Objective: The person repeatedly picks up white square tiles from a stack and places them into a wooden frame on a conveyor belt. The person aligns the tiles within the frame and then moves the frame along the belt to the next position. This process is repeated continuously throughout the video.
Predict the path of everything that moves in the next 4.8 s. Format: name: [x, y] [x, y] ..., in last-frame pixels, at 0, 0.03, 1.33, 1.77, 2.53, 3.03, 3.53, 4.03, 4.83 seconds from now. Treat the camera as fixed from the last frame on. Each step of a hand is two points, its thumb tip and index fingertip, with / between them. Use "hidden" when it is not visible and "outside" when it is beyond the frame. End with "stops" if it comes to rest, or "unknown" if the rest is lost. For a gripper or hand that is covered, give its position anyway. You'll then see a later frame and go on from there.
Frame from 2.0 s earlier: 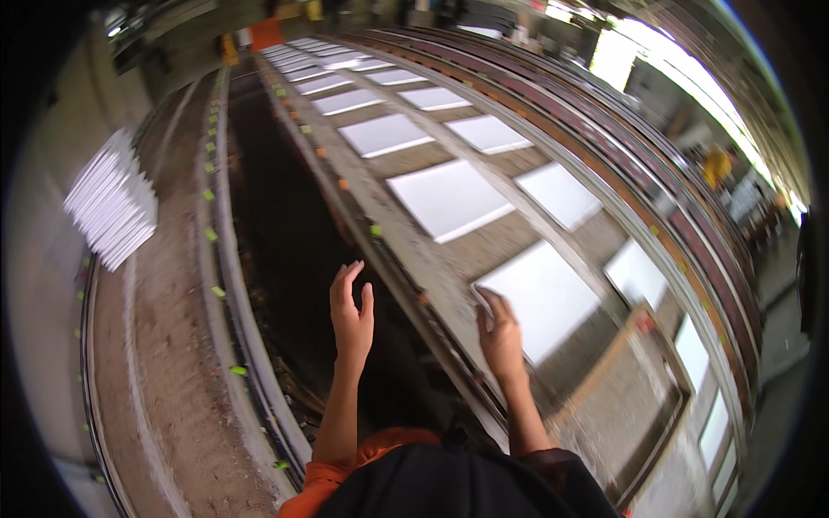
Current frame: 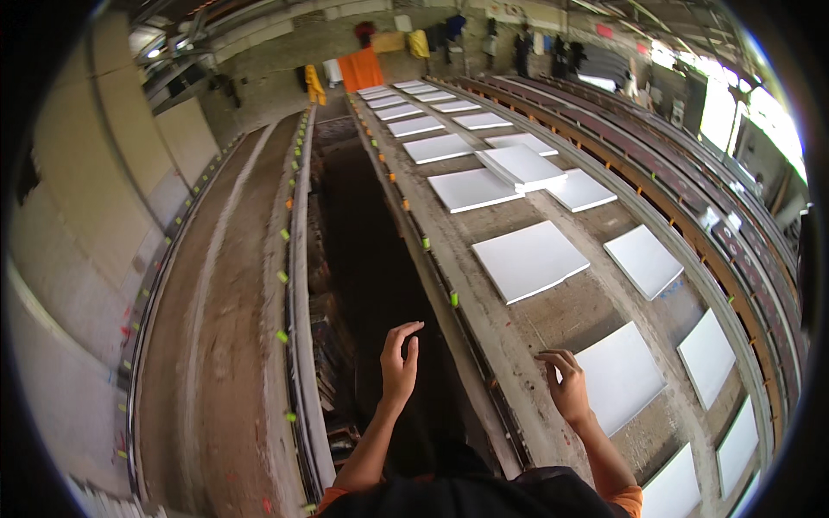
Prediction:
white square tile: [521, 163] [521, 163] [529, 173] [534, 173] [583, 212] outside hidden hidden hidden
left hand: [416, 338]/[420, 327] [420, 328]/[425, 317] [506, 177]/[508, 175] [509, 176]/[505, 172] [549, 177]/[555, 173] [657, 424]/[671, 412] outside unknown
right hand: [548, 366]/[540, 359] [547, 360]/[540, 352] [543, 200]/[555, 205] [542, 189]/[560, 193] [571, 276]/[605, 293] outside unknown

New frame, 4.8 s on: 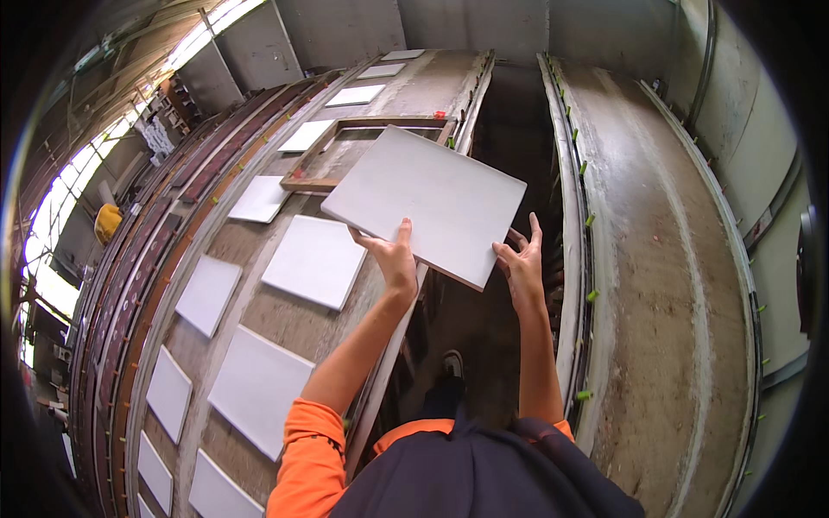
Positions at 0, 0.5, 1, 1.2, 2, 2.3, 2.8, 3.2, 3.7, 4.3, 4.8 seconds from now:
white square tile: [426, 205] [396, 132] [369, 138] [370, 142] [374, 167] stops
left hand: [408, 222]/[353, 219] [387, 153]/[349, 164] [356, 153]/[324, 168] [357, 160]/[331, 176] [377, 189]/[350, 198] [380, 194]/[350, 198] [382, 194]/[355, 195] [388, 185]/[358, 191] [388, 184]/[360, 189] [374, 177]/[350, 177] [342, 175]/[320, 181]
right hand: [496, 243]/[532, 219] [453, 133]/[469, 124] [397, 124]/[388, 122] [383, 132]/[374, 128] [385, 155]/[377, 151] [387, 157]/[379, 152] [388, 158]/[382, 150] [387, 156]/[380, 145] [390, 161]/[383, 148] [379, 170]/[363, 168] [345, 166]/[334, 160]

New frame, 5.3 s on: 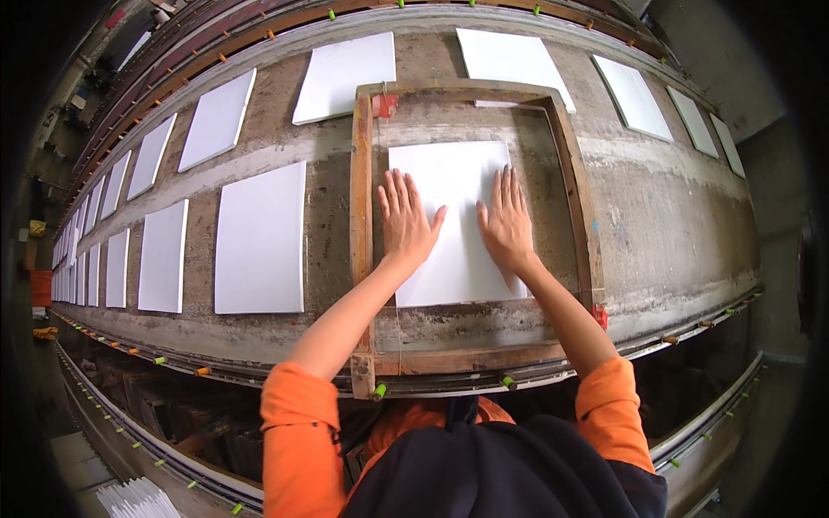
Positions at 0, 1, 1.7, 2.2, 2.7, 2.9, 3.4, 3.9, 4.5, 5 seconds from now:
wooden frame: [474, 220] [474, 220] [474, 220] [484, 217] [621, 200] [633, 210] [627, 223] [629, 219] [638, 228] [666, 264]
left hand: [446, 210]/[408, 175] [454, 202]/[429, 164] [414, 241]/[378, 191] [371, 226]/[342, 176] [544, 194]/[550, 140] [570, 213]/[579, 168] [560, 228]/[562, 192] [555, 222]/[561, 189] [567, 242]/[565, 217] [401, 352]/[375, 336]
right hand: [483, 206]/[505, 173] [483, 190]/[498, 156] [551, 235]/[579, 196] [586, 227]/[613, 195] [677, 216]/[697, 192] [678, 229]/[695, 207] [666, 231]/[680, 208] [666, 229]/[676, 221] [671, 238]/[679, 231] [605, 239]/[617, 211]

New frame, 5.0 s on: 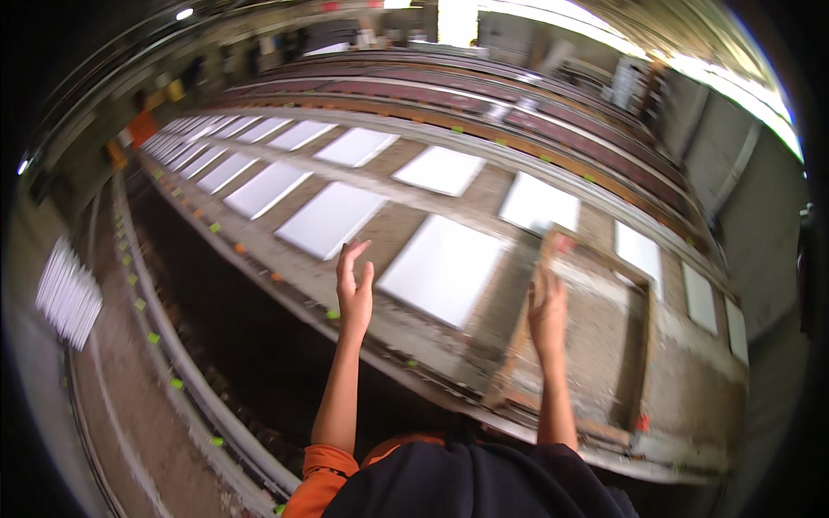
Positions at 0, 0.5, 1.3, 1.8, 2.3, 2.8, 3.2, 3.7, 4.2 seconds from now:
left hand: [371, 270]/[367, 249] [224, 346]/[219, 341] [187, 299]/[184, 298] [169, 257]/[168, 257] [151, 231]/[149, 230] [131, 198]/[131, 198] [142, 180]/[143, 180] [165, 149]/[167, 148] [197, 142]/[197, 140]
right hand: [528, 292]/[540, 272] [259, 330]/[253, 329] [210, 271]/[210, 273] [196, 238]/[196, 240] [168, 219]/[167, 220] [144, 173]/[143, 175] [177, 158]/[176, 159] [193, 146]/[194, 144] [201, 144]/[205, 140]

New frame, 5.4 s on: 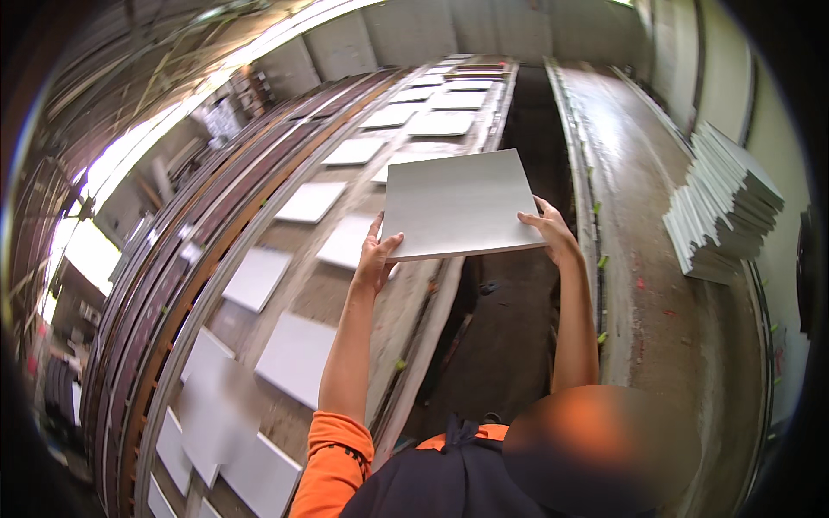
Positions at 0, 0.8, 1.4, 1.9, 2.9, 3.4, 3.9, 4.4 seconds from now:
white square tile: [460, 205] [512, 112] [523, 88] [526, 72] [502, 60] [485, 66] [478, 80] [482, 78]
left hand: [402, 235]/[387, 215] [476, 125]/[465, 122] [505, 97]/[484, 97] [515, 79]/[500, 79] [493, 65]/[483, 65] [479, 68]/[469, 67] [477, 76]/[470, 78] [482, 82]/[473, 81]
right hand: [518, 215]/[530, 199] [546, 128]/[561, 126] [548, 103]/[558, 103] [542, 82]/[551, 82] [523, 60]/[523, 60] [493, 62]/[491, 62] [483, 72]/[480, 72] [484, 75]/[481, 75]

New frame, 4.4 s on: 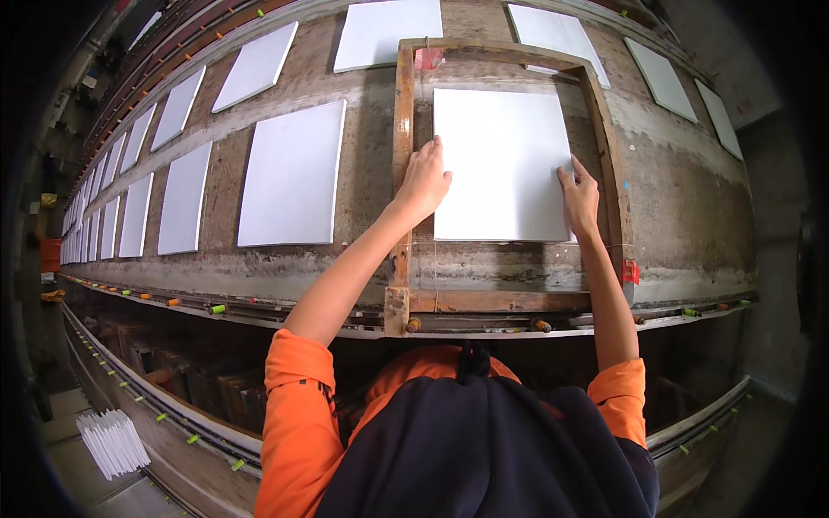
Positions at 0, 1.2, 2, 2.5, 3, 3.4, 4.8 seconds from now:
left hand: [451, 172]/[436, 137] [488, 206]/[435, 156] [501, 187]/[479, 145] [486, 102]/[452, 75] [477, 108]/[430, 83] [485, 161]/[442, 119] [409, 172]/[380, 140]
right hand: [561, 169]/[574, 159] [551, 176]/[568, 160] [511, 195]/[511, 158] [504, 109]/[504, 82] [525, 102]/[550, 87] [536, 155]/[560, 130] [601, 200]/[621, 176]

